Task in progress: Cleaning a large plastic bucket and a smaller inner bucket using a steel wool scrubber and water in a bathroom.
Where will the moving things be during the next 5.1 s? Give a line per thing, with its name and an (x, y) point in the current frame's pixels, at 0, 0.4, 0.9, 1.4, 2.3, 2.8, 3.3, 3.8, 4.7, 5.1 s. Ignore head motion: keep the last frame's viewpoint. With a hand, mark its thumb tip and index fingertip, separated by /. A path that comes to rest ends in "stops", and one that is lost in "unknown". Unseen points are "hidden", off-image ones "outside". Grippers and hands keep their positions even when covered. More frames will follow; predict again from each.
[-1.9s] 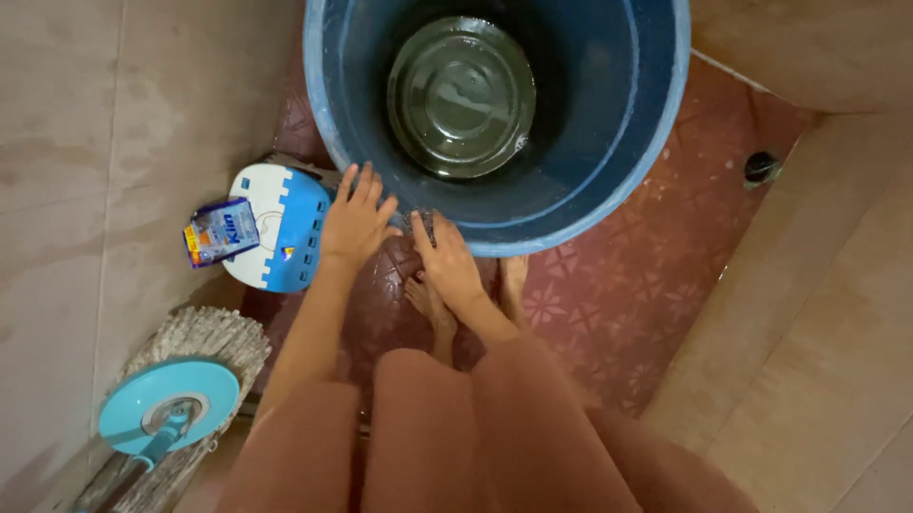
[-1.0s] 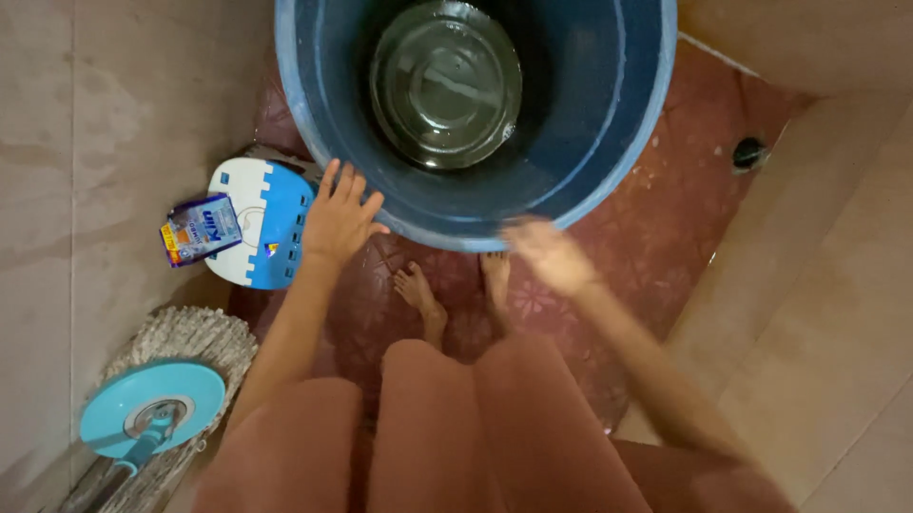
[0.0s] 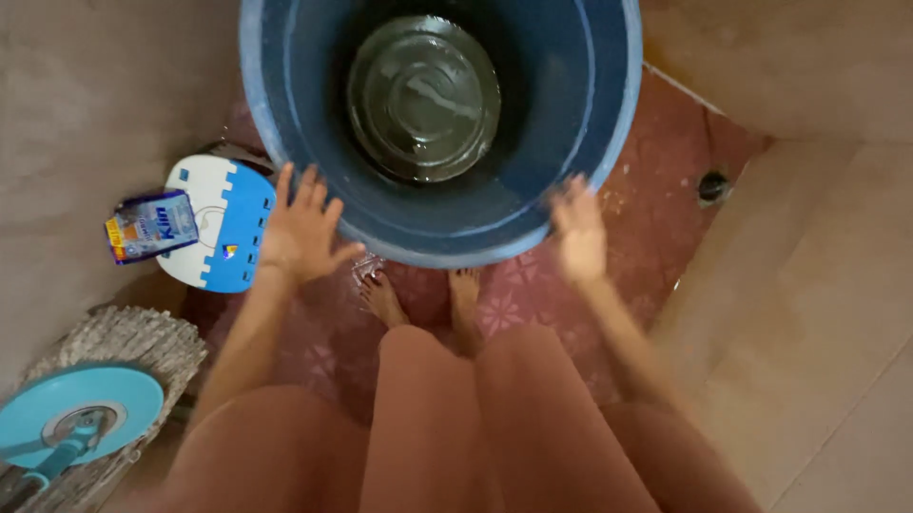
large blue plastic bucket: (437, 97) (429, 98) (435, 89) (440, 83) (447, 65) (439, 46) (433, 35) (416, 23) (407, 19) (394, 11)
steel wool scrubber: (561, 195) (552, 210) (565, 218) (638, 131) (666, 45) outside outside outside (363, 17) outside
left hand: (363, 252)/(338, 201) (466, 280)/(469, 222) (465, 284)/(490, 234) (470, 282)/(496, 238) (320, 112)/(256, 86) (279, 94)/(248, 85) (279, 97)/(251, 91) (273, 95)/(248, 88) (271, 94)/(265, 98) (271, 95)/(259, 98)
right hand: (557, 220)/(544, 192) (566, 228)/(543, 207) (578, 228)/(563, 206) (638, 146)/(636, 115) (661, 67)/(664, 24) outside outside outside (364, 17)/(357, 22) outside

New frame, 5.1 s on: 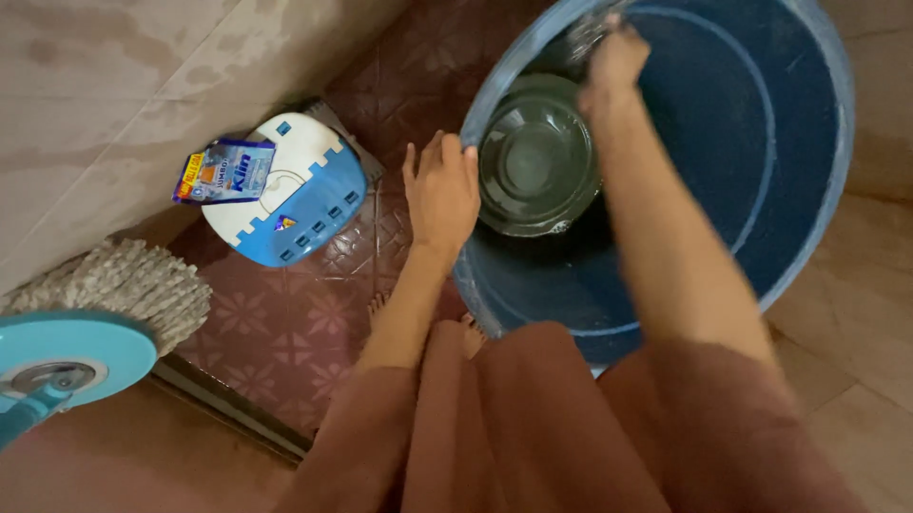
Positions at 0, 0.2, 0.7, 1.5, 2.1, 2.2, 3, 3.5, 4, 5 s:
large blue plastic bucket: (642, 160) (642, 166) (648, 168) (646, 192) (649, 184) (650, 193) (644, 186) (639, 199) (639, 203) (639, 209)
steel wool scrubber: (589, 34) (500, 159) (492, 188) (483, 229) (490, 256) (486, 228) (556, 316) (504, 266) (505, 270) (620, 320)
left hand: (474, 152)/(458, 145) (474, 152)/(460, 144) (473, 147)/(460, 131) (477, 162)/(461, 145) (491, 166)/(465, 147) (491, 167)/(466, 148) (489, 165)/(465, 155) (489, 169)/(466, 161) (488, 170)/(467, 161) (489, 174)/(467, 169)
right hand: (604, 16)/(586, 18) (503, 152)/(491, 152) (487, 183)/(478, 186) (482, 232)/(484, 235) (492, 266)/(497, 257) (476, 240)/(481, 235) (545, 315)/(547, 300) (500, 280)/(502, 265) (504, 273)/(504, 267) (598, 329)/(604, 312)

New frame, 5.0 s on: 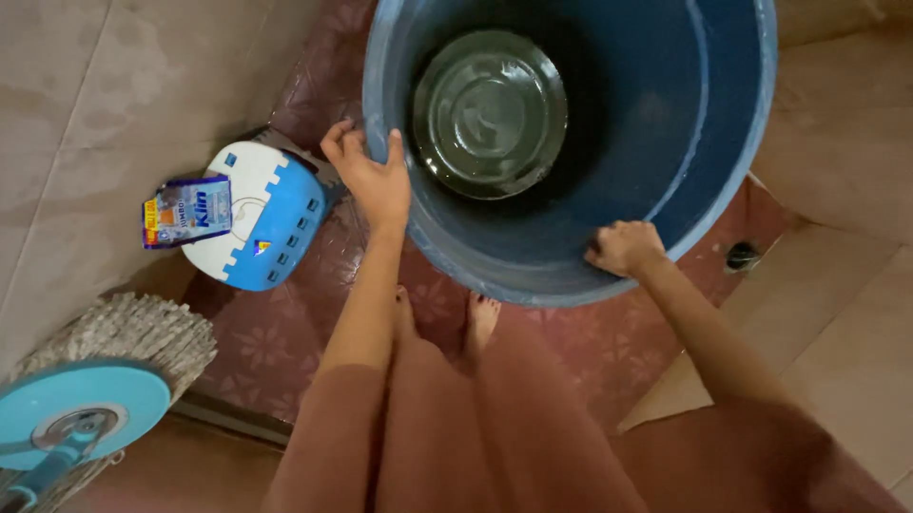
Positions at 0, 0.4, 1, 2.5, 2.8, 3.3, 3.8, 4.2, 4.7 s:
steel wool scrubber: (596, 247) (457, 235) (517, 231) (486, 250) (639, 224) (642, 229) (524, 256) (655, 207) (498, 248)
left hand: (396, 132)/(372, 134) (377, 80)/(337, 77) (453, 210)/(394, 212) (413, 178)/(388, 170) (411, 181)/(384, 170) (412, 178)/(384, 167) (400, 167)/(375, 157) (412, 92)/(337, 64) (449, 218)/(418, 226)
right hand: (575, 262)/(580, 244) (450, 234)/(456, 230) (505, 224)/(508, 220) (484, 256)/(487, 254) (615, 248)/(622, 242) (614, 250)/(617, 247) (519, 261)/(523, 253) (633, 188)/(633, 194) (497, 244)/(498, 229)

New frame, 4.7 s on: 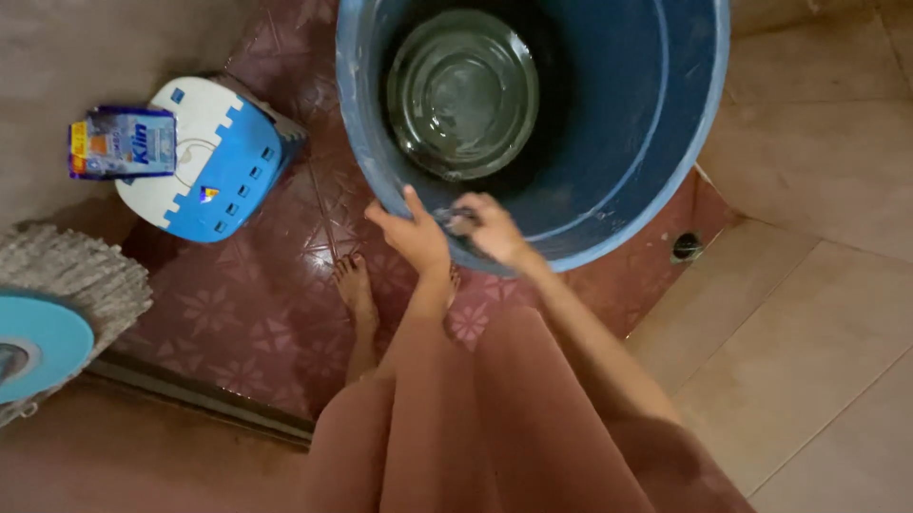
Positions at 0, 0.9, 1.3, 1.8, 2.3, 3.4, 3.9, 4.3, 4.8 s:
large blue plastic bucket: (525, 94) (520, 107) (522, 104) (542, 109) (528, 94) (515, 86) (517, 91) (520, 87) (518, 82)
steel wool scrubber: (461, 221) (443, 215) (600, 195) (653, 178) (494, 220) (500, 228) (609, 199) (518, 222) (463, 220)
left hand: (412, 182)/(380, 190) (360, 127)/(339, 132) (366, 127)/(341, 131) (370, 94)/(331, 88) (392, 53)/(317, 20) (423, 255)/(420, 214) (434, 247)/(420, 228) (439, 247)/(420, 229) (432, 234)/(426, 224)
right hand: (460, 217)/(462, 203) (441, 221)/(453, 223) (572, 221)/(574, 216) (637, 203)/(628, 187) (478, 227)/(483, 218) (485, 212)/(490, 211) (584, 212)/(594, 211) (508, 225)/(513, 222) (465, 217)/(469, 210)

